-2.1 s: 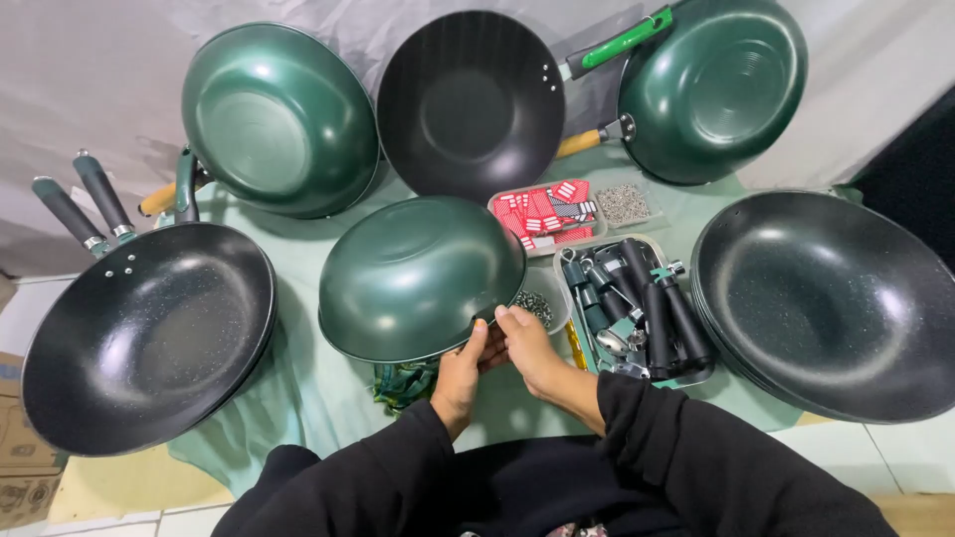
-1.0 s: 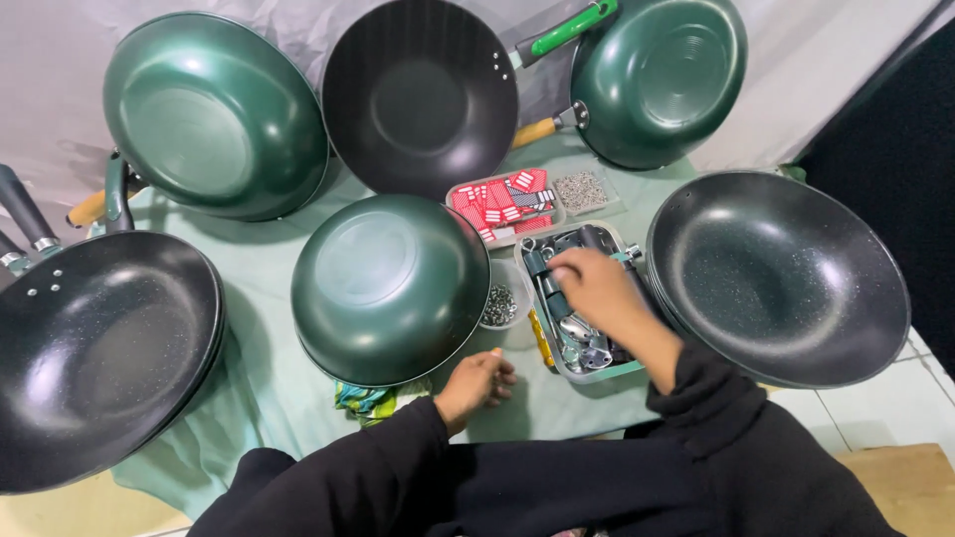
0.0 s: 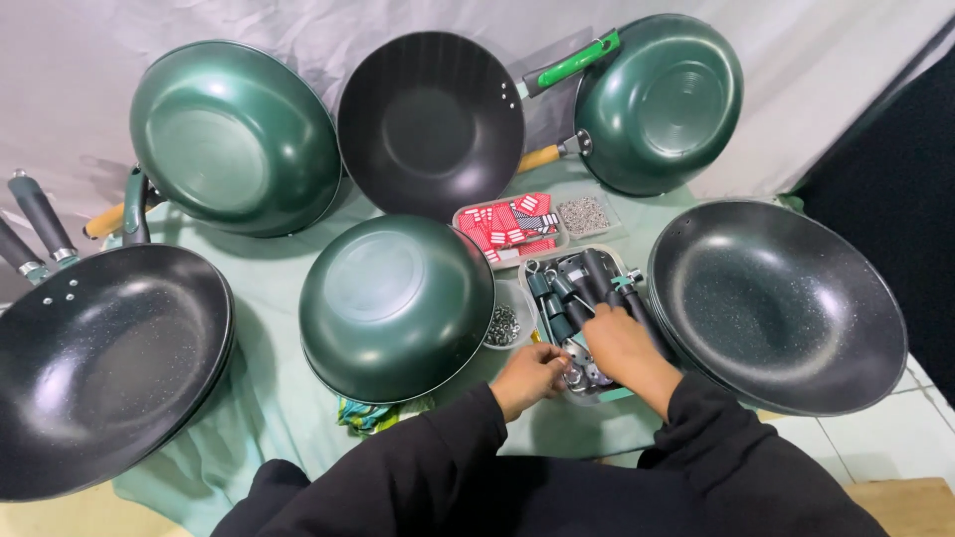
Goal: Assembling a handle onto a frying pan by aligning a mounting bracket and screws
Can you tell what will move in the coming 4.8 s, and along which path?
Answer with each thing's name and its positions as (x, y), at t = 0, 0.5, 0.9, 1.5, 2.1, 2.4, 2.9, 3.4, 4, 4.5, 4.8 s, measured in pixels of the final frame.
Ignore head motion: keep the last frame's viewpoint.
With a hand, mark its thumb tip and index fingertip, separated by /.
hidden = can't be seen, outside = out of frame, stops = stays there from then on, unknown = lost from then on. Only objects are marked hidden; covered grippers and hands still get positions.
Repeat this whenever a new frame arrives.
metal handle mounting bracket: hidden (541, 295) (469, 284) (440, 281) stops
left hand: (563, 361)/(568, 360) (526, 306)/(526, 306) (459, 286)/(464, 290) (422, 280)/(428, 286) (421, 281)/(429, 286) (417, 278)/(426, 283) (414, 283)/(428, 271) (418, 286)/(426, 272) (424, 288)/(419, 264) (433, 297)/(428, 264) (433, 294)/(428, 260)
right hand: (601, 337)/(601, 337) (559, 294)/(556, 274) (477, 288)/(482, 255) (438, 296)/(451, 267) (426, 296)/(440, 269) (438, 292)/(446, 262) (447, 310)/(458, 291) (457, 312)/(454, 302) (455, 298)/(444, 294) (447, 299)/(435, 287) (454, 301)/(441, 290)

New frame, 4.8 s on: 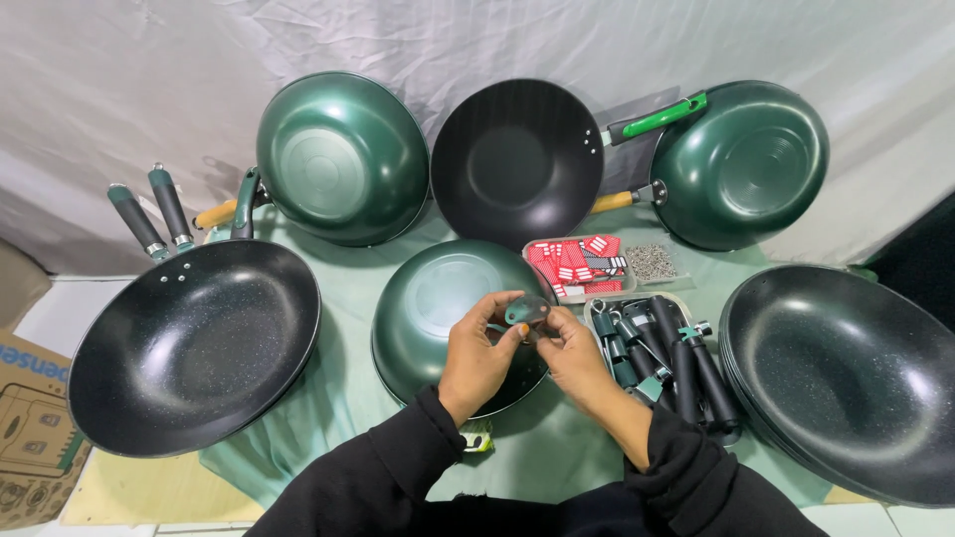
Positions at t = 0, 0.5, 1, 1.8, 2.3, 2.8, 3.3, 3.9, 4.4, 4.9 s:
metal handle mounting bracket: (527, 316) (520, 338) (523, 350) (539, 318) (536, 319) (532, 300) (532, 305) (525, 311) stops
left hand: (523, 324)/(522, 292) (512, 319)/(514, 307) (515, 330)/(516, 329) (536, 341)/(531, 324) (528, 327)/(529, 321) (523, 334)/(525, 314) (523, 318)/(526, 311) (517, 313)/(519, 319) (495, 289)/(521, 302) (496, 307)/(520, 300)
right hand: (534, 334)/(524, 321) (524, 329)/(525, 341) (528, 326)/(524, 346) (547, 312)/(546, 323) (543, 310)/(542, 320) (539, 315)/(541, 319) (532, 316)/(532, 316) (531, 321)/(533, 320) (537, 319)/(529, 310) (540, 312)/(522, 313)

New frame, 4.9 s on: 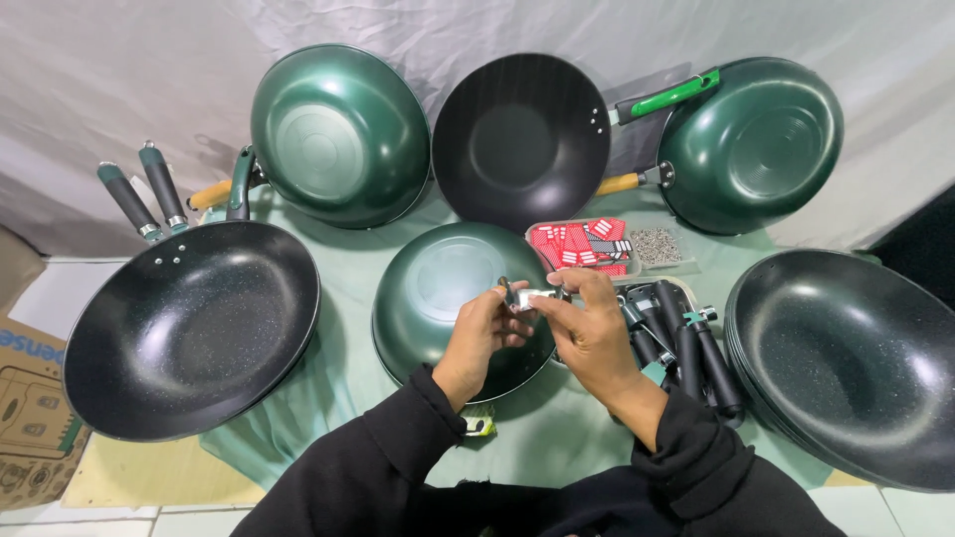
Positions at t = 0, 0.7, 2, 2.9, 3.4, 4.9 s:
left hand: (503, 294)/(527, 286) (492, 288)/(513, 288) (506, 289)/(501, 285) (524, 309)/(521, 296) (520, 300)/(514, 288) (542, 326)/(520, 285)
right hand: (549, 299)/(531, 300) (529, 316)/(539, 277) (507, 338)/(515, 317) (542, 321)/(534, 305) (532, 316)/(529, 304) (546, 300)/(550, 305)

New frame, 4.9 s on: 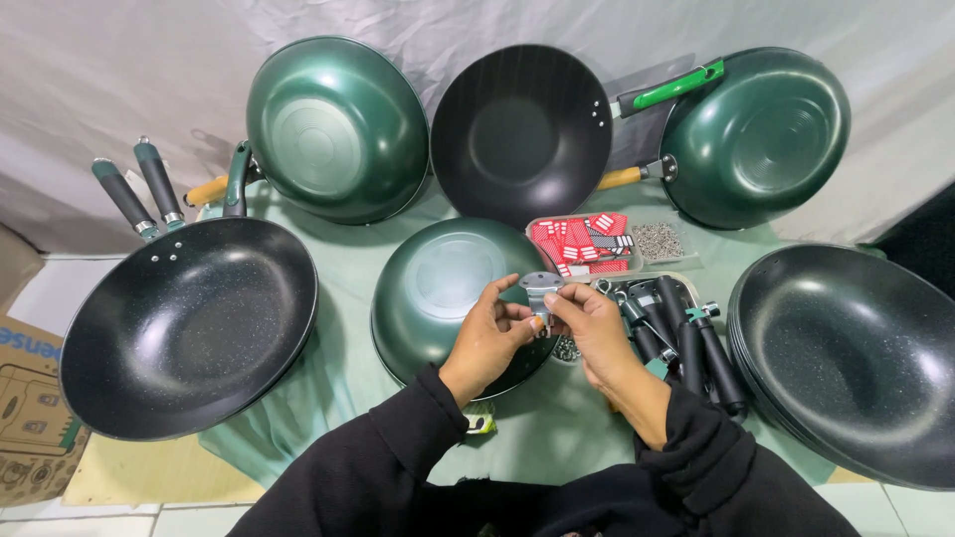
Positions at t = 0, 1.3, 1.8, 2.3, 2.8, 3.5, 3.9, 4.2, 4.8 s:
green frying pan without handle: (466, 307) (466, 307) (467, 315) (460, 304) (447, 289) (438, 285) (441, 284) (439, 287) (424, 282)
metal handle mounting bracket: (542, 298) (581, 276) (568, 287) (561, 282) (552, 282) (550, 295) (502, 325) (472, 339) (459, 342)
left hand: (540, 322)/(518, 281) (562, 411)/(561, 407) (537, 419)/(523, 417) (517, 376)/(501, 357) (474, 347)/(492, 346) (467, 338)/(475, 335) (463, 336)/(471, 326) (458, 346)/(463, 345) (442, 338)/(441, 373)
right hand: (544, 296)/(548, 301) (586, 281)/(585, 287) (575, 288)/(572, 296) (568, 280)/(570, 292) (563, 280)/(558, 288) (550, 308)/(552, 293) (513, 333)/(501, 319) (486, 359)/(472, 359) (464, 373)/(461, 362)

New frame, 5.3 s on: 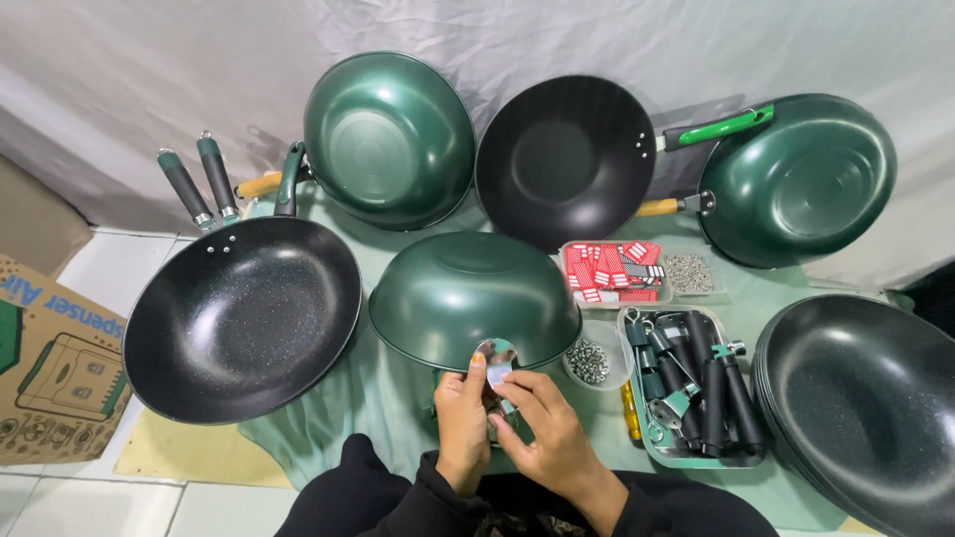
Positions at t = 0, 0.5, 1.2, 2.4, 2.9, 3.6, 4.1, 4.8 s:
metal handle mounting bracket: (498, 368) (500, 373) (553, 340) (504, 377) (506, 376) (504, 376) (503, 378) (540, 349)
left hand: (479, 354)/(494, 347) (480, 356)/(500, 374) (477, 364)/(492, 364) (493, 360)/(513, 363) (489, 363)/(495, 377) (492, 364)/(492, 363) stops
right hand: (496, 416)/(498, 389) (512, 409)/(501, 393) (554, 375)/(559, 358) (510, 414)/(502, 398) (516, 411)/(505, 395) (514, 413)/(504, 398) (505, 416)/(502, 401) (536, 388)/(541, 370)

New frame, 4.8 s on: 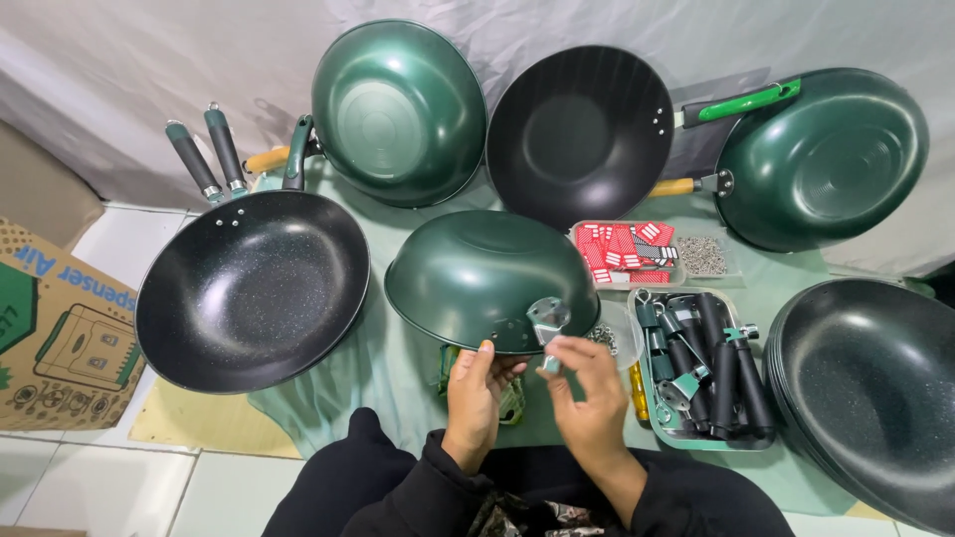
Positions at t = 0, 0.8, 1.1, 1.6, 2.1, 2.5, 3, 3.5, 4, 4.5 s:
metal handle mounting bracket: (549, 328) (512, 356) (554, 326) (514, 352) (510, 357) (528, 340) (525, 342) (508, 355) (508, 355) (563, 319)
left hand: (487, 343)/(504, 347) (501, 339)/(527, 336) (483, 342)/(501, 342) (477, 338)/(510, 339) (501, 338)/(526, 342) (488, 342)/(503, 350) (490, 341)/(494, 354) (500, 340)/(512, 340) (499, 339)/(513, 342) (490, 340)/(502, 340)
right hand: (545, 367)/(550, 349) (511, 393)/(510, 379) (548, 361)/(557, 345) (509, 394)/(512, 377) (510, 395)/(507, 381) (524, 379)/(530, 361) (522, 381)/(525, 363) (511, 392)/(505, 379) (511, 390)/(506, 377) (562, 354)/(566, 337)

